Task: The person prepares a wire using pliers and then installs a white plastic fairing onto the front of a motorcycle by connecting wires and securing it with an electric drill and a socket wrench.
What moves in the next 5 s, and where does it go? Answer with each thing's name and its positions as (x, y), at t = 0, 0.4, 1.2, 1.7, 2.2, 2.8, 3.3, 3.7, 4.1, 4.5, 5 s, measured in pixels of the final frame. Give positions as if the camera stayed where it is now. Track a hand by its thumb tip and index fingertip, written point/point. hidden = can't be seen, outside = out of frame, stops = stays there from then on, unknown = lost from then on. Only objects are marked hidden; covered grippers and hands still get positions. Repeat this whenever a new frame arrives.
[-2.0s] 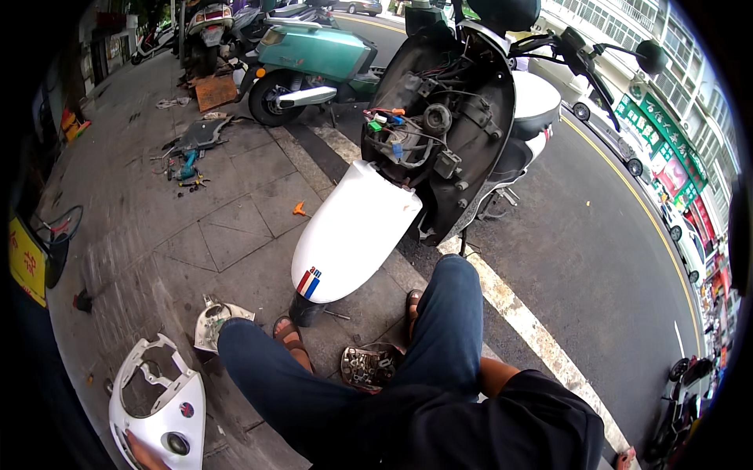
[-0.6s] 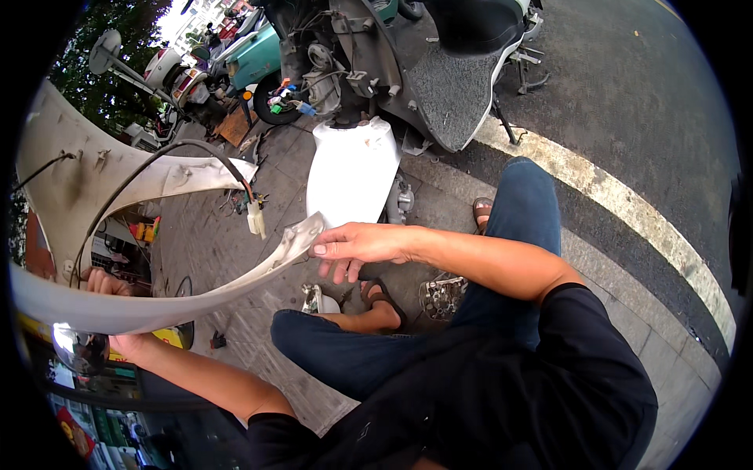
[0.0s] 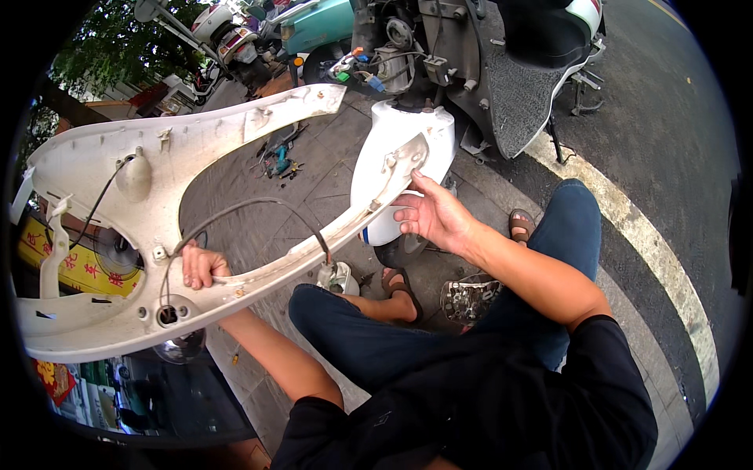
white plastic front fairing: (151, 229) (206, 230) (205, 217) (229, 161) (258, 129) (371, 107) (391, 126) (376, 124) (319, 175) (338, 132) (424, 103)
left hand: (179, 250)/(180, 266) (227, 251)/(230, 246) (203, 219)/(207, 220) (215, 186)/(228, 168) (258, 167)/(274, 149) (342, 170)/(356, 155) (343, 190)/(360, 172) (344, 189)/(360, 172) (341, 197)/(352, 197) (335, 178)/(358, 167) (352, 173)/(374, 159)
right hand: (416, 171)/(392, 187) (448, 184)/(436, 193) (447, 166)/(437, 167) (463, 177)/(458, 176) (479, 179)/(474, 180) (505, 179)/(499, 184) (508, 165)/(503, 163) (428, 169)/(420, 161) (396, 174)/(385, 176) (379, 136)/(363, 140) (429, 86)/(411, 93)

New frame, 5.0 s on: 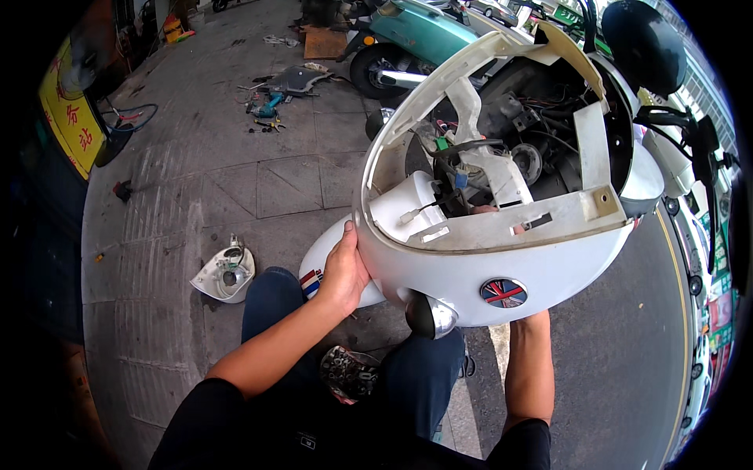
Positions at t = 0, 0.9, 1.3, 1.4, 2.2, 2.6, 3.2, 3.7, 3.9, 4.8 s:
white plastic front fairing: (482, 241) (460, 212) (457, 203) (463, 196) (451, 206) (454, 220) (456, 209) (441, 242) (418, 227) (417, 229)
left hand: (350, 223)/(378, 223) (393, 152)/(422, 178) (425, 126)/(458, 156) (436, 124)/(467, 154) (434, 145)/(458, 156) (458, 161)/(467, 180) (451, 146)/(473, 158) (410, 147)/(426, 149) (390, 131)/(409, 133) (412, 121)/(428, 127)
right hand: (515, 253)/(491, 233) (536, 201)/(522, 183) (521, 190)/(512, 175) (514, 184)/(510, 180) (483, 169)/(483, 148) (482, 178)/(469, 174) (477, 171)/(479, 158) (439, 193)/(434, 163) (427, 172)/(428, 146) (445, 127)/(438, 129)

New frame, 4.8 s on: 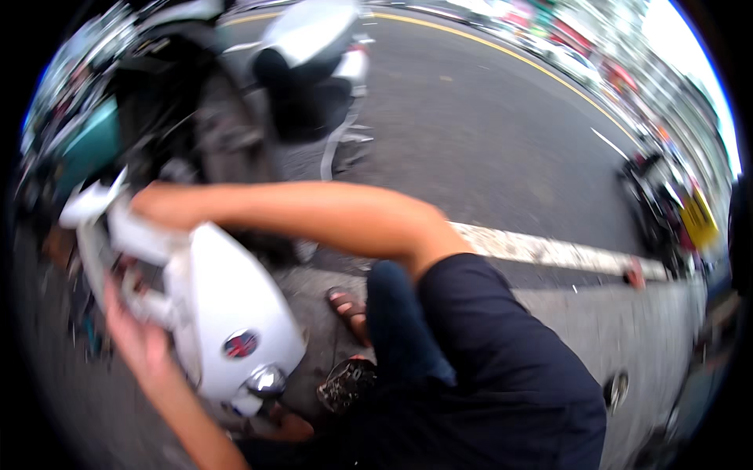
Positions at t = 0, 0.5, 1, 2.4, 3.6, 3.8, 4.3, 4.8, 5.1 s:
white plastic front fairing: (206, 305) (187, 300) (191, 302) (184, 297) stops
left hand: (110, 271)/(121, 254) (116, 267)/(137, 259) (126, 266)/(130, 251) (128, 264)/(139, 248) (131, 271)/(134, 259) (133, 272)/(135, 259) stops
right hand: (131, 230)/(133, 234) (156, 243)/(135, 251) (145, 234)/(141, 226) (153, 266)/(137, 226) (132, 235)/(126, 232) (140, 244)/(133, 237) (144, 247)/(140, 240) stops

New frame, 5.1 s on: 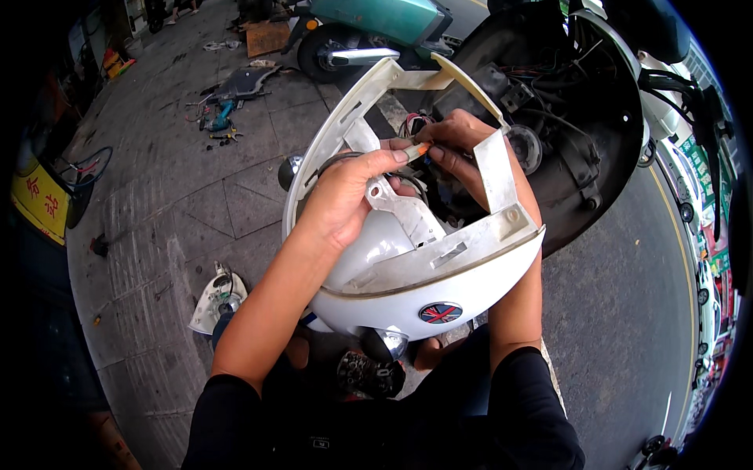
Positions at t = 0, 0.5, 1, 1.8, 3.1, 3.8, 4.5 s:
left hand: (401, 156)/(405, 145) (403, 161)/(407, 151) (405, 156)/(411, 138) (416, 159)/(417, 133) (405, 155)/(406, 135) (382, 143)/(393, 126) (412, 173)/(407, 153)
right hand: (430, 149)/(424, 137) (436, 158)/(430, 145) (423, 156)/(429, 124) (429, 144)/(432, 137) (414, 159)/(424, 138) (430, 190)/(429, 173) (441, 179)/(441, 157)

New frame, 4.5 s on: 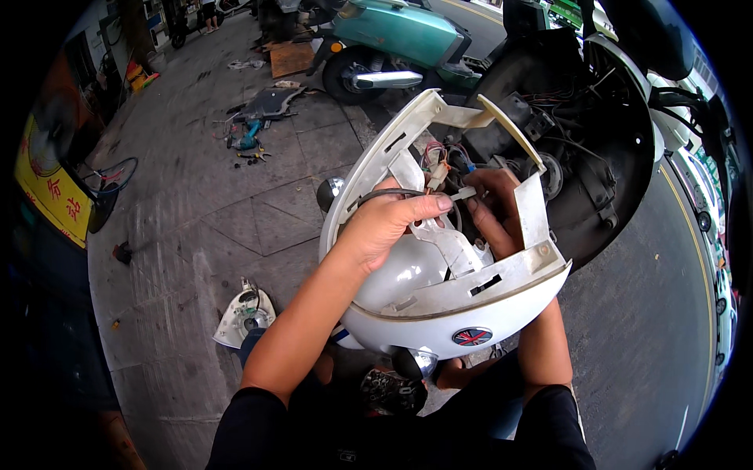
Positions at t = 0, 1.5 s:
right hand: (472, 205)/(471, 184) (467, 170)/(459, 160)

